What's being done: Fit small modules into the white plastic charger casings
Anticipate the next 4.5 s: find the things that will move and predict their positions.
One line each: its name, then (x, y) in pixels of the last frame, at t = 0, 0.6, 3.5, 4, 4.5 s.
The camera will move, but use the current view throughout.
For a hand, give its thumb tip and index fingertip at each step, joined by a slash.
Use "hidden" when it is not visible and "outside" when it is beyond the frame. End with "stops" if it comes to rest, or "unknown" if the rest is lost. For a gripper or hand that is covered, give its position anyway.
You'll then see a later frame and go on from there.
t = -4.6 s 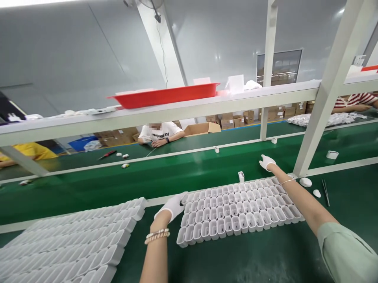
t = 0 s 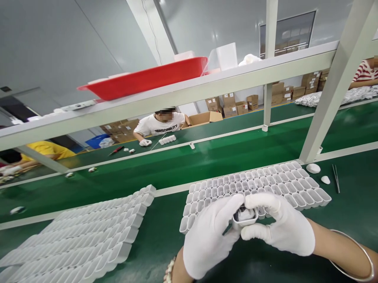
white plastic charger casing: (244, 219) (243, 215) (297, 151) stops
left hand: (239, 218)/(242, 198) (233, 215)/(245, 198) (244, 202)/(244, 205) (217, 228)/(223, 219) (112, 262)/(154, 249)
right hand: (242, 239)/(242, 210) (240, 226)/(241, 208) (270, 251)/(224, 173) (245, 266)/(222, 194) (273, 183)/(238, 200)

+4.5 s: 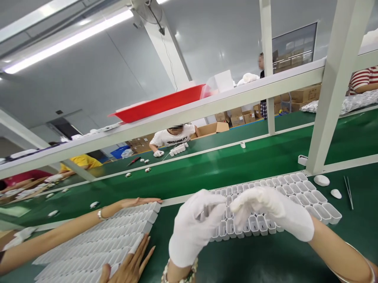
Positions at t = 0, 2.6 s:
left hand: (120, 266)/(157, 258) (239, 195)/(242, 196)
right hand: (254, 198)/(227, 212) (255, 201)/(230, 168)

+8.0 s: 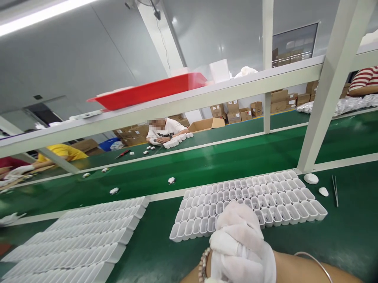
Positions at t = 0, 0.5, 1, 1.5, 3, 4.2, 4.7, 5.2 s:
white plastic charger casing: hidden hidden hidden hidden (124, 263) (212, 261) (212, 261) (214, 265)
small black and white module: (171, 180) (171, 180) (171, 180) (171, 180) (201, 176) (210, 254) (210, 255) (213, 259)

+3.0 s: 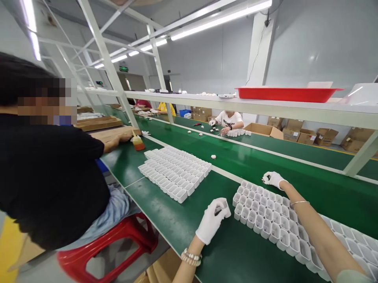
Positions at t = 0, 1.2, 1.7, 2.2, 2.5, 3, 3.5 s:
white plastic charger casing: (224, 208) (281, 266) (281, 266) (283, 271) (281, 266) outside outside
small black and white module: (266, 178) (301, 261) (300, 262) (299, 267) (295, 260) hidden hidden
left hand: (226, 209)/(223, 210) (289, 280)/(285, 251) (290, 280)/(285, 252) outside/(288, 257) outside/(282, 252) outside/(295, 266) outside/(288, 271)
right hand: (263, 174)/(263, 176) outside/(287, 258) outside/(288, 260) outside/(283, 258) outside/(287, 262) outside outside

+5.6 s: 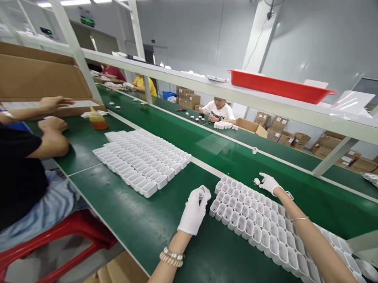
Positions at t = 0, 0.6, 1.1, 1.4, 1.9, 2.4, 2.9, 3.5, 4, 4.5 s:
white plastic charger casing: (204, 194) (230, 245) (257, 282) (256, 280) (256, 281) (257, 281) (257, 282) (254, 279) (254, 282) outside
small black and white module: (257, 181) (272, 196) (269, 282) outside outside outside outside outside outside outside
left hand: (206, 195)/(203, 199) (229, 252)/(223, 229) outside/(257, 264) outside/(258, 264) outside/(259, 267) outside/(258, 267) outside/(258, 269) outside/(254, 264) outside/(253, 266) outside/(252, 267)

